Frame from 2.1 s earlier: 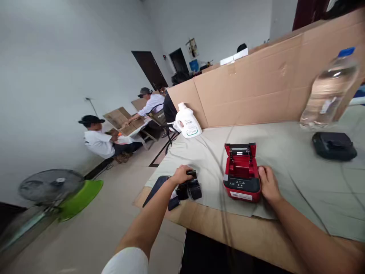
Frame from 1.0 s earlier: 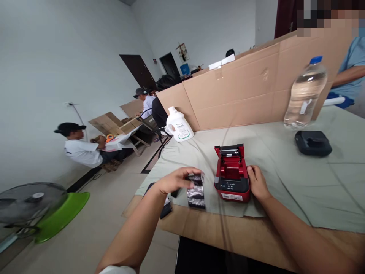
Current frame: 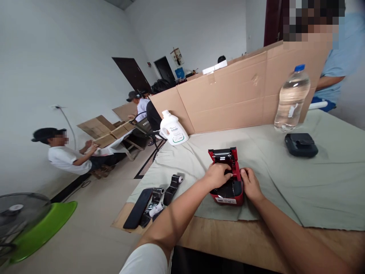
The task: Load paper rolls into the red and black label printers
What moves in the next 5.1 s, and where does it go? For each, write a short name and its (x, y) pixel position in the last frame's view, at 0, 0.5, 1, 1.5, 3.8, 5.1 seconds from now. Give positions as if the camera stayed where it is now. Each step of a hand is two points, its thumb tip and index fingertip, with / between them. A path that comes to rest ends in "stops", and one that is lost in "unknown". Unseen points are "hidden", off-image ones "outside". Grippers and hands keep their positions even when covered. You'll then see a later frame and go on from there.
red label printer: (230, 184) (231, 184) (230, 185) (226, 178) (180, 147) (177, 149)
black label printer: (301, 145) (301, 145) (301, 145) (301, 145) (301, 145) (291, 145)
left hand: (232, 175)/(232, 171) (231, 182)/(222, 153) (230, 184)/(223, 159) (230, 187)/(224, 171) (167, 148)/(169, 148) (214, 171)/(215, 174)
right hand: (242, 169)/(240, 171) (242, 169)/(240, 172) (245, 174)/(244, 163) (233, 188)/(232, 170) (228, 186)/(225, 181) (284, 149)/(302, 142)

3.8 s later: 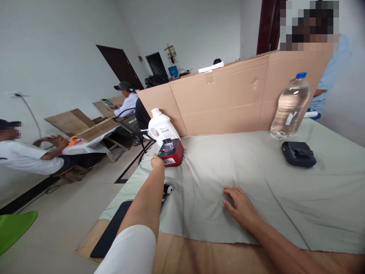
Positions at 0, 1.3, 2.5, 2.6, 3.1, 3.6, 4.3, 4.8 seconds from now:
black label printer: (298, 154) (289, 155) (221, 189) (222, 189) (222, 189) (224, 193) (224, 199) (225, 200)
left hand: (155, 153)/(157, 153) (210, 181)/(211, 185) (214, 188)/(211, 171) (212, 187)/(211, 171) (212, 185)/(211, 171) (214, 187)/(214, 174) (211, 185)/(212, 184) (226, 212)/(229, 192)
right hand: (225, 200)/(222, 194) (283, 159)/(300, 152) (222, 186)/(229, 172) (222, 186)/(230, 172) (222, 187)/(230, 172) (232, 177)/(230, 178) (230, 179)/(234, 189) (231, 179)/(233, 189)

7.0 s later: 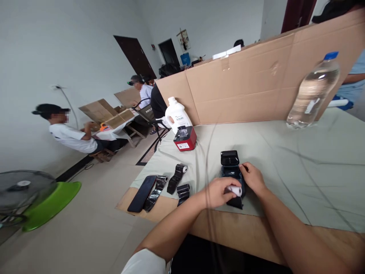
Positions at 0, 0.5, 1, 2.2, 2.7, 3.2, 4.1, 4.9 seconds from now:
black label printer: (232, 172) (235, 179) (235, 178) (233, 177) (235, 180) (235, 180) stops
white roll with black strip: (234, 191) (236, 176) (234, 177) (233, 175) hidden hidden hidden hidden
left hand: (234, 197)/(241, 188) (235, 176)/(237, 172) (237, 178)/(236, 175) (229, 178)/(235, 175) (235, 183)/(237, 181) (233, 184)/(237, 179) (231, 178)/(225, 166) (226, 171)/(224, 166)
right hand: (240, 165)/(239, 168) (240, 165)/(239, 169) (240, 165)/(239, 168) (240, 160)/(236, 156) (243, 159)/(237, 158) (233, 168)/(233, 163) (231, 175)/(231, 165) (230, 174)/(231, 165)

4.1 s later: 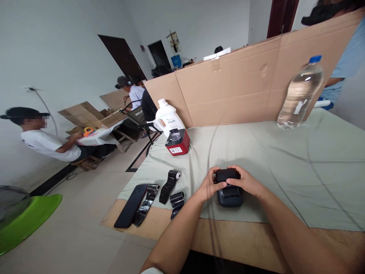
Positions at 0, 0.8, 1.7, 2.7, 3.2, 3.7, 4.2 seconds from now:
red label printer: (177, 142) (177, 142) (177, 142) (177, 142) (177, 142) (178, 142) (190, 142)
black label printer: (229, 188) (229, 188) (225, 183) (300, 141) (311, 146) stops
left hand: (227, 183)/(220, 170) (222, 176)/(220, 170) (218, 173)/(213, 169) (219, 177)/(218, 177) (231, 204)/(234, 190) (186, 142)/(168, 137) (194, 143)/(179, 137)
right hand: (226, 180)/(227, 169) (226, 179)/(226, 169) (225, 174)/(229, 164) (290, 147)/(316, 137) (263, 152)/(273, 141) (231, 185)/(229, 177) (227, 193)/(224, 186)

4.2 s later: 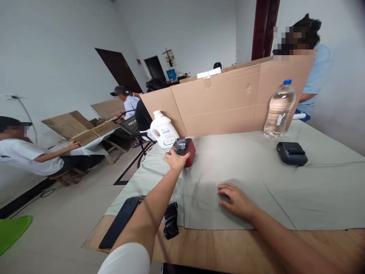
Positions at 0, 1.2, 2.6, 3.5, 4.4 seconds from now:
red label printer: (185, 152) (226, 185) stops
black paper roll: hidden (224, 173) (224, 173) (227, 184) (149, 198)
left hand: (189, 153)/(174, 147) (212, 186)/(208, 179) (213, 187)/(209, 171) (229, 181)/(230, 177) (153, 189)/(159, 185)
right hand: (221, 201)/(218, 194) (241, 178)/(234, 168) (231, 192)/(236, 167) (242, 187)/(238, 171) (241, 187)/(235, 173)

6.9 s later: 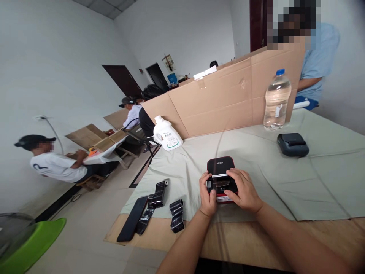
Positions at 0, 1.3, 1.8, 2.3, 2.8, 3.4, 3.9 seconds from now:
red label printer: (222, 179) (213, 176) (173, 153) (171, 154) (167, 155) stops
black label printer: (293, 145) (293, 145) (293, 145) (293, 145) (293, 145) (289, 142) (222, 167)
left hand: (213, 191)/(211, 176) (196, 173)/(200, 168) (164, 149)/(169, 150) unknown
right hand: (226, 190)/(226, 172) (231, 178)/(228, 175) (228, 185)/(226, 179) (227, 186)/(225, 183) (233, 204)/(230, 201) (277, 148)/(292, 139) (223, 178)/(226, 162)

